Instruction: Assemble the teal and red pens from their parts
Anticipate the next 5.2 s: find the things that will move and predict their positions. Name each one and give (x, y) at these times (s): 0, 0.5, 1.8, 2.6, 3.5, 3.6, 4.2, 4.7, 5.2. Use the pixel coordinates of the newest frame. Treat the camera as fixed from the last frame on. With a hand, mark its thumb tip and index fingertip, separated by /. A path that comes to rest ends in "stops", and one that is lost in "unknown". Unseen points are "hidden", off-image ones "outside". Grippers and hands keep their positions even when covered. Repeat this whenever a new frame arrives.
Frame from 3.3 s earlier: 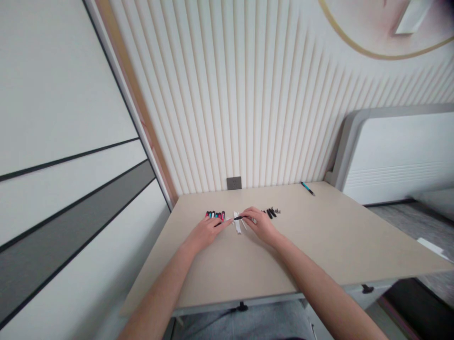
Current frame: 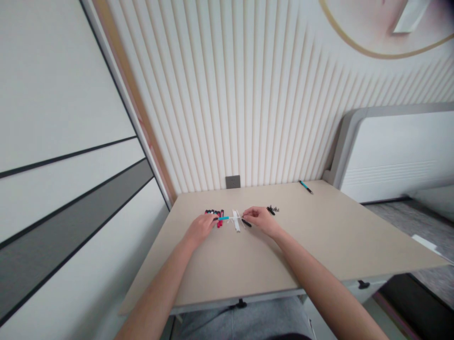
black pen grip: (247, 223) (247, 223) (247, 223) (249, 208) (247, 211) (246, 211) (240, 218) stops

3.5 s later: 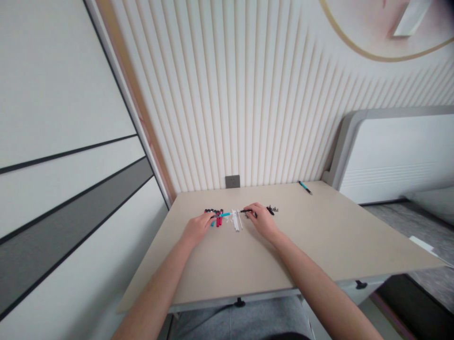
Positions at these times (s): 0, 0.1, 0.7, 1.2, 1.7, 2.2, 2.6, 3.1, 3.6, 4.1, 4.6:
black pen grip: (246, 211) (245, 211) (240, 218) stops
right hand: (248, 213)/(244, 211) (248, 213)/(243, 212) (241, 220)/(237, 219) (240, 219)/(237, 216) (241, 219)/(239, 214) (240, 222)/(239, 219) (240, 223)/(238, 219) (240, 222)/(238, 220) (266, 202)/(263, 202) (278, 208)/(277, 207) (279, 206)/(278, 209)

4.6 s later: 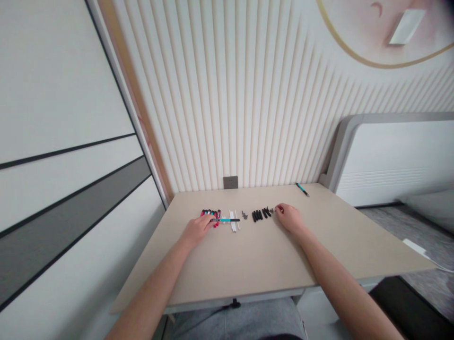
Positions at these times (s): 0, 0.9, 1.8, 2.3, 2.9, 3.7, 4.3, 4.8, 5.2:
silver pen tip: (275, 209) (246, 219) (247, 221) hidden hidden (246, 221) stops
right hand: (277, 208)/(275, 211) (249, 220)/(247, 220) (248, 219)/(249, 229) (247, 222)/(248, 231) (247, 223)/(246, 229) (247, 222)/(245, 225) (247, 225)/(246, 231) (247, 226)/(244, 226) (246, 227)/(243, 224)

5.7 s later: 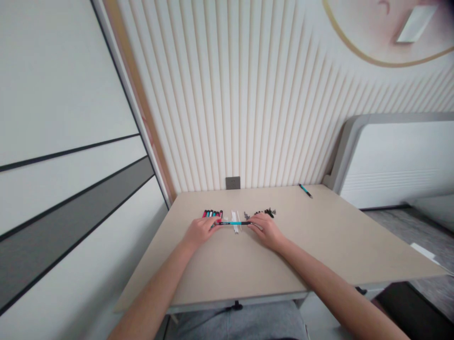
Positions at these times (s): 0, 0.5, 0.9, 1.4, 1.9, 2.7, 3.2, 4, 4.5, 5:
teal pen barrel: (235, 224) (236, 221) (235, 222) (235, 223) (236, 221) (312, 187) (306, 186) stops
black pen grip: (245, 223) (247, 221) (246, 221) (245, 223) (246, 222) (319, 192) (312, 191) stops
left hand: (221, 226)/(220, 220) (220, 225)/(215, 227) (221, 225)/(216, 228) (221, 225)/(216, 229) (220, 222)/(215, 223) (207, 210)/(207, 210) (209, 211)/(208, 212) (208, 211)/(208, 212) (209, 213)/(210, 212) (207, 224)/(209, 211)
right hand: (250, 225)/(246, 223) (250, 224)/(247, 223) (248, 225)/(247, 224) (248, 224)/(245, 223) (250, 226)/(245, 224) (322, 195)/(322, 195) (316, 194)/(316, 193) (315, 196)/(314, 194) (316, 195)/(315, 192) (287, 197)/(283, 195)

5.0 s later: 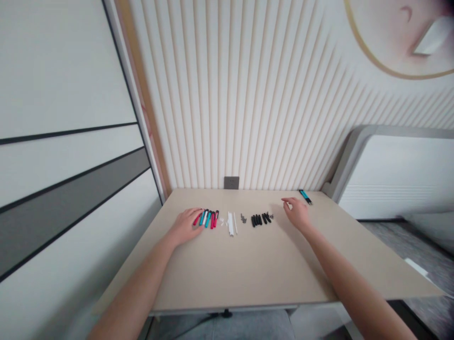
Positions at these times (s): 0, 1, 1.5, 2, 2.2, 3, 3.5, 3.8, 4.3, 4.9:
teal pen barrel: (202, 218) (202, 218) (202, 218) (207, 210) (212, 216) (232, 227) (222, 216) (221, 217) (220, 213) (218, 214)
left hand: (201, 225)/(205, 211) (204, 225)/(207, 210) (205, 226)/(207, 209) (212, 225)/(216, 210) (222, 232)/(226, 216) (222, 227)/(226, 222) (214, 220)/(214, 219) (213, 219)/(214, 218) (213, 218)/(214, 215) (210, 217)/(211, 214)
right hand: (286, 203)/(282, 200) (263, 216)/(258, 214) (262, 217)/(257, 216) (262, 216)/(257, 215) (251, 220)/(246, 218) (235, 231)/(234, 230) (232, 224)/(230, 224) (226, 225)/(228, 225) stops

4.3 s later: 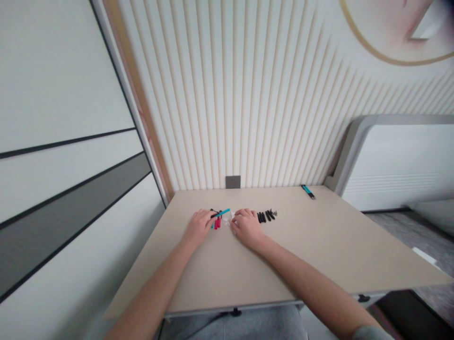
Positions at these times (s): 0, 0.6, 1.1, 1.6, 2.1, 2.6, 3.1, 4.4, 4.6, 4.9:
teal pen barrel: (223, 212) (222, 214) (225, 216) (227, 219) (215, 204) (225, 219) (225, 219) (228, 222) (231, 226) (233, 229)
left hand: (217, 218)/(218, 216) (214, 217)/(215, 214) (215, 219)/(216, 217) (219, 222)/(219, 220) (214, 212)/(216, 211) (217, 221)/(217, 219) (217, 221)/(218, 220) (220, 225)/(220, 222) (222, 227)/(225, 225) (224, 230)/(228, 227)
right hand: (233, 222)/(233, 224) (230, 224)/(231, 225) (240, 218)/(237, 219) (238, 219)/(236, 217) (241, 216)/(236, 213) (247, 226)/(246, 229) (254, 220)/(254, 223) (254, 223)/(250, 226) (250, 227)/(247, 228) (248, 229)/(242, 228)

